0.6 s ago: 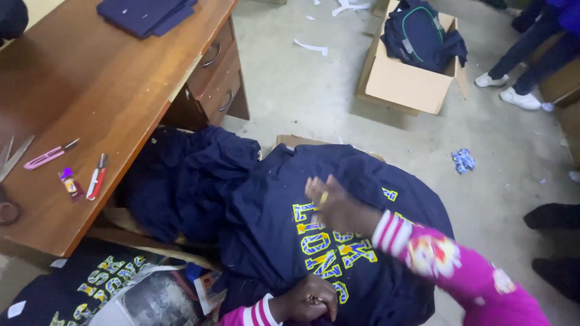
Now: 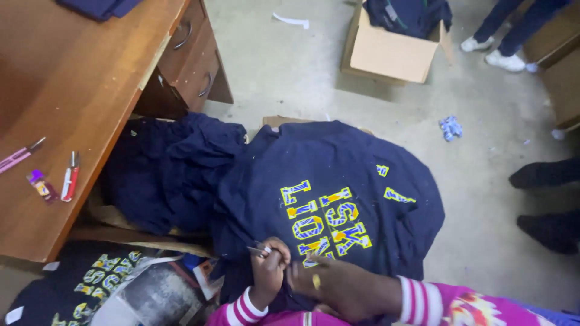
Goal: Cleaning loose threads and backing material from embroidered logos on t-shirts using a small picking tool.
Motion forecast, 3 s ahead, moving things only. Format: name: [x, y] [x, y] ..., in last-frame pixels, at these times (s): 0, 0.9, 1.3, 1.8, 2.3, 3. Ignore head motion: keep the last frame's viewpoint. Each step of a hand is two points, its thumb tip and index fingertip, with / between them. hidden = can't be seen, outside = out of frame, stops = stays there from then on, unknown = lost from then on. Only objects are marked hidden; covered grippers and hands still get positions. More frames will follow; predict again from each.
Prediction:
small metal thread snips: [259, 250] [248, 238] [296, 238] [356, 250] [357, 243] [364, 248]
left hand: [283, 254]/[285, 258] [268, 248]/[270, 246] [305, 238]/[307, 216] [354, 267]/[367, 245] [352, 250]/[361, 235] [360, 254]/[366, 236]
right hand: [318, 313]/[287, 286] [343, 319]/[327, 307] [399, 250]/[397, 267] [379, 221]/[364, 217] [382, 222]/[365, 214] [383, 232]/[376, 214]

